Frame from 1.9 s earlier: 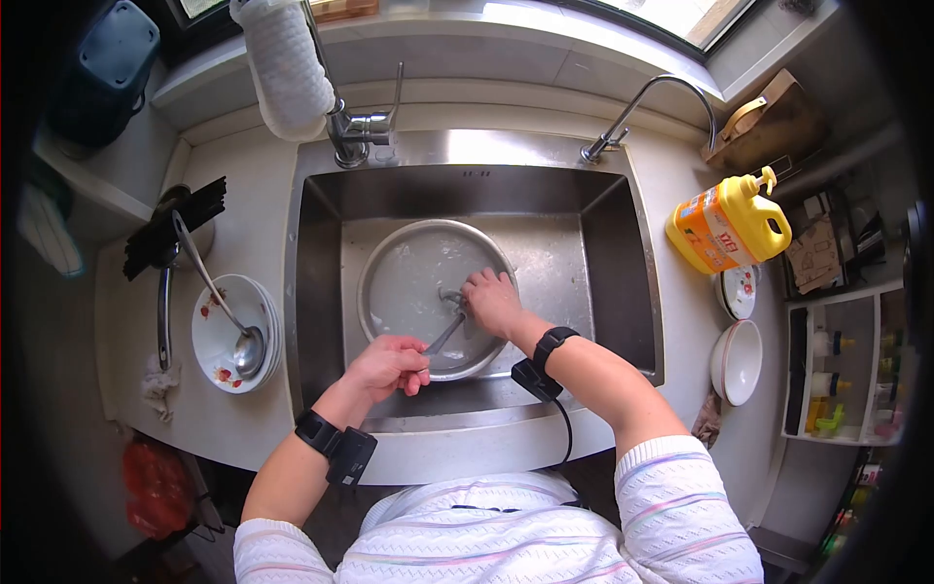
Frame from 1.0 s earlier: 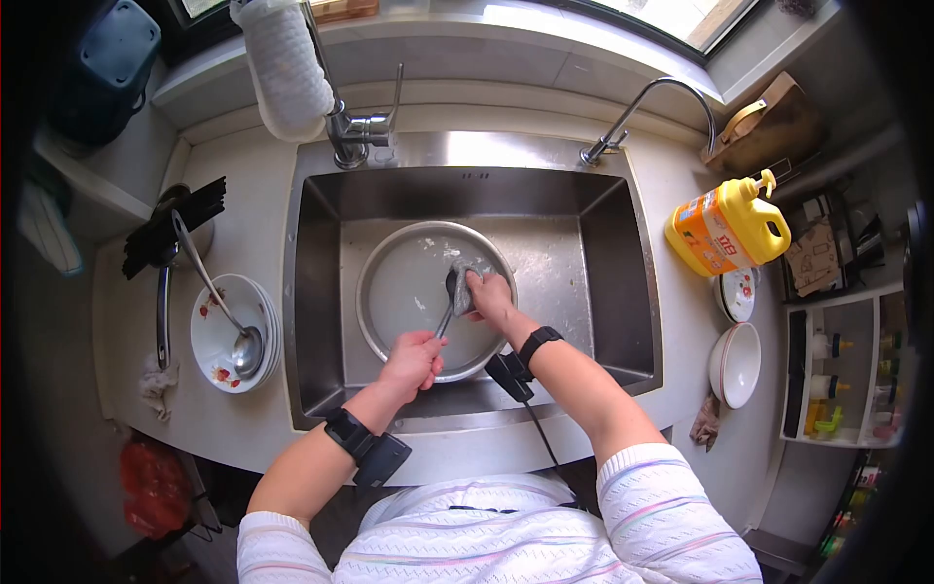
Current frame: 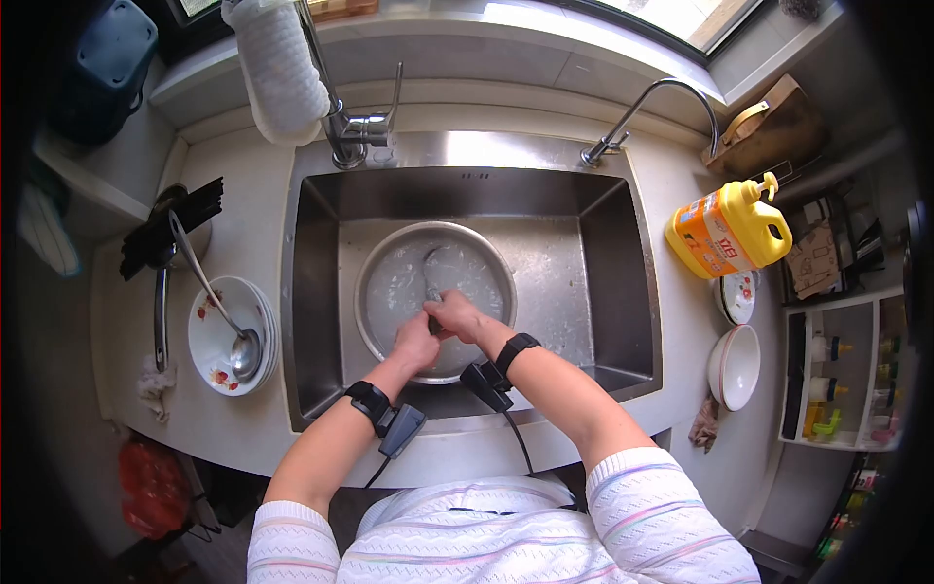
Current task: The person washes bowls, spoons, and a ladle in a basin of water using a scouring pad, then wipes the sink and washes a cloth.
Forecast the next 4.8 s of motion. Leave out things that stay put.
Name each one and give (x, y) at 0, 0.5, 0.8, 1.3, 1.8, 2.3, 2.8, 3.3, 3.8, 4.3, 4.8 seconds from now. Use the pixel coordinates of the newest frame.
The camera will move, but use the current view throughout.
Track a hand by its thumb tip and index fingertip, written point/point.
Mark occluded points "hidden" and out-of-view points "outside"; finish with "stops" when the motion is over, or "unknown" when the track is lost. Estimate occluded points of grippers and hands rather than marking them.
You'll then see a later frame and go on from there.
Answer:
short steel ladle: (432, 292) (423, 299) (413, 292) (415, 292) (439, 293) (402, 285) (420, 299) (228, 338) (202, 322) (218, 327) (198, 328)
gray scouring pad: (435, 302) (426, 312) (456, 297) (422, 284) (462, 284) (466, 294) (430, 276) (463, 310) (471, 309) hidden hidden
left hand: (434, 330)/(436, 317) (420, 285)/(415, 291) (405, 278)/(408, 283) (428, 304)/(437, 312) (431, 305)/(439, 305) (400, 315)/(402, 304) (419, 337)/(423, 317) (202, 382)/(202, 370) (160, 334)/(161, 322) (211, 319)/(215, 301) (400, 307)/(410, 294)
right hand: (426, 304)/(427, 305) (428, 311)/(428, 313) (458, 302)/(462, 298) (426, 284)/(426, 270) (464, 250)/(450, 256) (464, 289)/(463, 291) (431, 286)/(428, 276) (487, 314)/(467, 301) (733, 319)/(728, 310) (748, 309)/(755, 309) (762, 304)/(759, 301)

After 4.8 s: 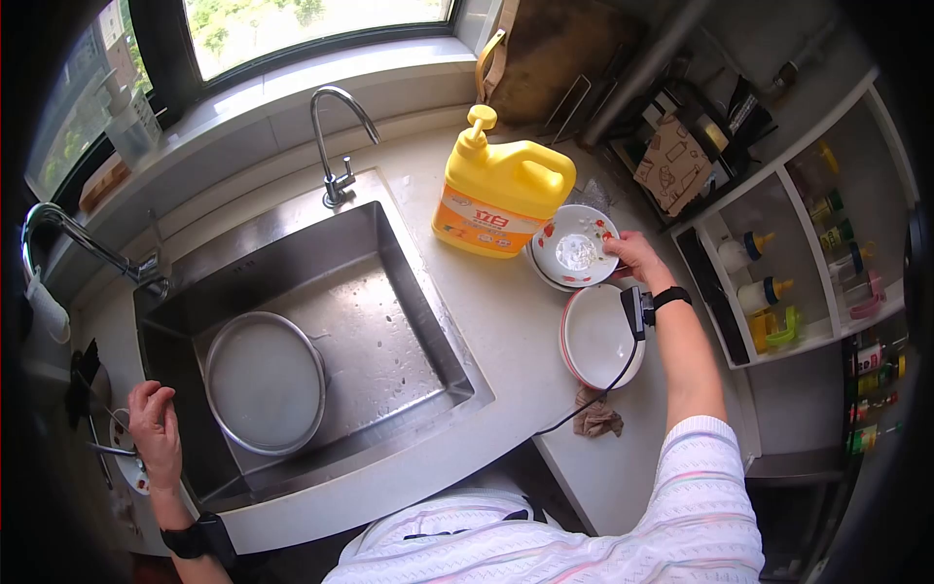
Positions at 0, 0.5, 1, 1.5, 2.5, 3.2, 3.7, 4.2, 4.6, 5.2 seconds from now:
white bowl with red flowers: (575, 245) (625, 261) (257, 388) (240, 391) (263, 390) (258, 387) (263, 391) (260, 386) (252, 383) (261, 384)
left hand: (165, 405)/(165, 395) (238, 417)/(241, 406) (231, 412)/(233, 387) (218, 405)/(209, 374) (234, 382)/(236, 371) (243, 390)/(244, 378) (236, 385)/(233, 373) (234, 376)/(235, 368) (238, 383)/(238, 373) (241, 387)/(233, 368)
right hand: (606, 249)/(605, 247) (660, 274)/(653, 267) (279, 389)/(279, 388) (292, 409)/(294, 406) (280, 417)/(279, 411) (258, 415)/(258, 415) (266, 393)/(267, 388) (271, 426)/(266, 415) (253, 410)/(253, 410) (260, 418)/(264, 415)

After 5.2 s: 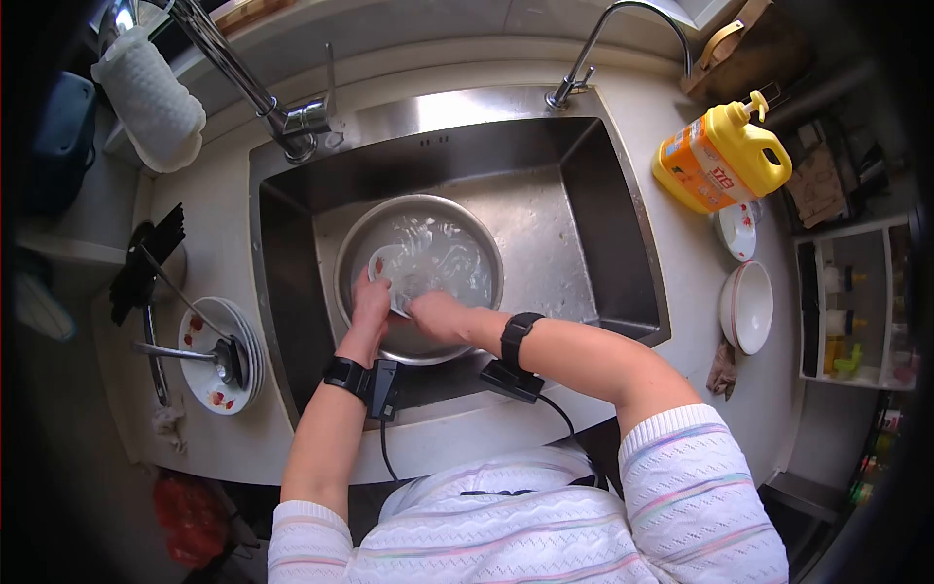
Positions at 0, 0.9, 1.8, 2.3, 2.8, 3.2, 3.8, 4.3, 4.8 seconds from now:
gray scouring pad: (413, 292) hidden (410, 241) (439, 297) (421, 258) (448, 279) (430, 255) (405, 282) (407, 301)
white bowl with red flowers: (401, 279) (412, 279) (429, 297) (412, 274) (425, 303) (411, 257) (417, 293) (413, 277) (410, 273)
left hand: (383, 280)/(372, 256) (397, 281)/(389, 261) (399, 296)/(406, 265) (380, 278)/(384, 234) (391, 292)/(415, 254) (390, 282)/(384, 245) (381, 288)/(398, 260) (391, 271)/(393, 266) (392, 265)/(394, 267)
right hand: (414, 320)/(415, 317) (431, 324)/(430, 319) (423, 267)/(421, 251) (426, 289)/(427, 295) (424, 265)/(431, 251) (440, 259)/(442, 270) (426, 268)/(436, 256) (408, 289)/(408, 272) (417, 314)/(401, 301)

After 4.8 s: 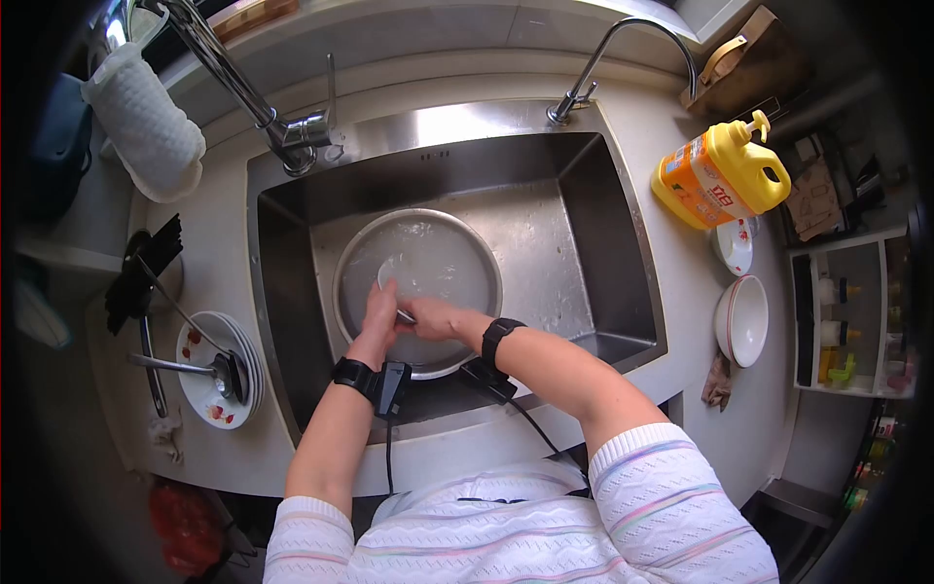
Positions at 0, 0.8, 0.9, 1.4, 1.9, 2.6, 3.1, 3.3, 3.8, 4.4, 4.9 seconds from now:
short steel ladle: (182, 366) (182, 366) (182, 366) (182, 366) (182, 366) (182, 366) (182, 366) (182, 366) (182, 366) (182, 366) (200, 349)
long steel ladle: (187, 317) (187, 317) (187, 317) (187, 317) (187, 317) (187, 317) (187, 317) (187, 317) (187, 317) (187, 317) (205, 330)
gray scouring pad: (406, 315) (402, 311) (401, 310) (397, 305) (444, 255) (440, 316) (406, 319) hidden hidden hidden hidden
white bowl with red flowers: (409, 288) (402, 284) (401, 281) (404, 283) (415, 304) (404, 290) (402, 289) (410, 298) (408, 274) (366, 273) (282, 308)
left hand: (391, 280)/(392, 281) (395, 281)/(389, 276) (392, 279)/(382, 267) (390, 288)/(386, 267) (388, 301)/(393, 276) (374, 286)/(377, 254) (375, 269)/(379, 267) (385, 286)/(389, 267) (382, 268)/(379, 264) (166, 367)/(145, 353) (183, 311)/(145, 292)
right hand: (416, 329)/(400, 315) (413, 325)/(407, 315) (403, 324)/(395, 315) (413, 324)/(411, 324) (444, 267)/(442, 253) (422, 299)/(441, 313) (419, 330)/(401, 319) (459, 312)/(445, 303) (435, 263)/(439, 269) (403, 272)/(395, 271) (308, 310)/(308, 308)

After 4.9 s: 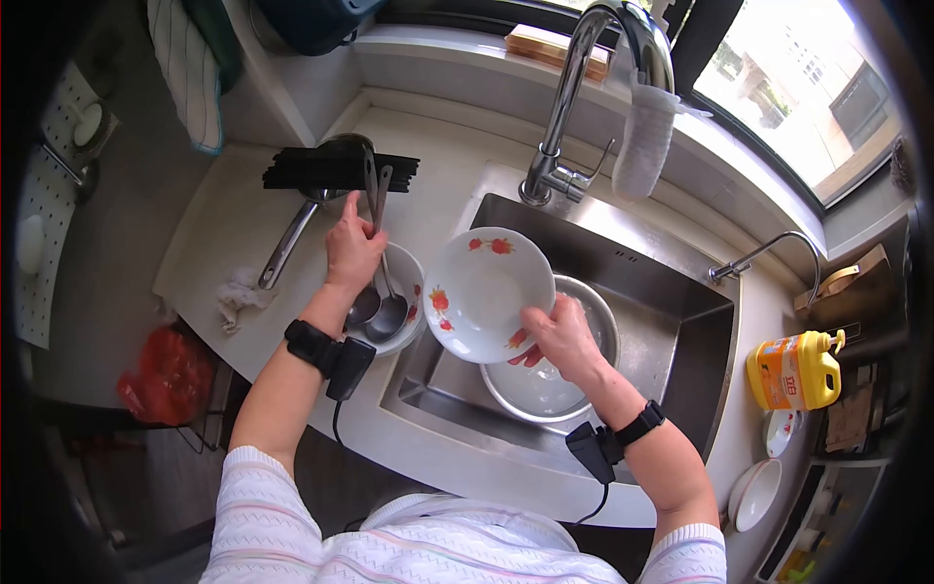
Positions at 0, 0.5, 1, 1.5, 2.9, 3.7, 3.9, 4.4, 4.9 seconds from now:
short steel ladle: (365, 270) (282, 244) (319, 247) (345, 253) (370, 262) stops
long steel ladle: (384, 260) (301, 242) (337, 242) (404, 232) (523, 354) (530, 347) (529, 348) (534, 353) (538, 359)
gray scouring pad: hidden hidden hidden hidden (557, 341) (567, 361) (566, 350) (582, 338) (578, 339)
white bowl with red flowers: (489, 295) (432, 275) (372, 294) stops
left hand: (380, 232)/(354, 188) (281, 215)/(285, 204) (312, 224)/(316, 211) (338, 225)/(352, 216) (523, 363)/(527, 362) stops
right hand: (530, 312)/(520, 310) (471, 292)/(460, 288) (415, 293)/(418, 279) (471, 293)/(475, 295) (556, 331)/(555, 324) (573, 355)/(574, 352) (566, 339)/(565, 336) (584, 329)/(583, 324) (574, 331)/(590, 325)

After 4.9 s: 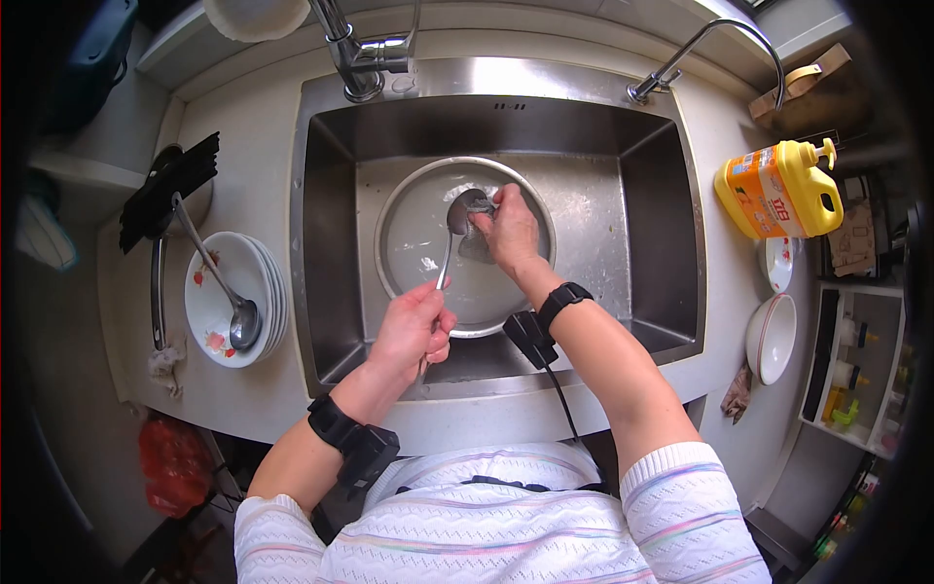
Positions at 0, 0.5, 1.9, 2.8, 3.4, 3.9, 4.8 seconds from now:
long steel ladle: (444, 272) (451, 265) (419, 272) (430, 298) (176, 334) (209, 284) (209, 284)
gray scouring pad: (477, 231) (472, 236) (491, 248) (453, 298) hidden hidden hidden
white bowl with red flowers: (776, 263) (776, 263) (776, 263) (776, 263) (776, 263) (776, 263) (808, 261)
left hand: (438, 293)/(451, 284) (446, 292)/(458, 282) (409, 316)/(424, 297) (417, 356)/(431, 328) (140, 370)/(145, 357) (166, 267)/(165, 269) (538, 280)/(561, 268)
right hand: (478, 219)/(495, 204) (482, 213)/(484, 203) (500, 236)/(495, 226) (481, 245)/(481, 252) (566, 252)/(562, 256) (789, 293)/(784, 290) (819, 286)/(818, 279)

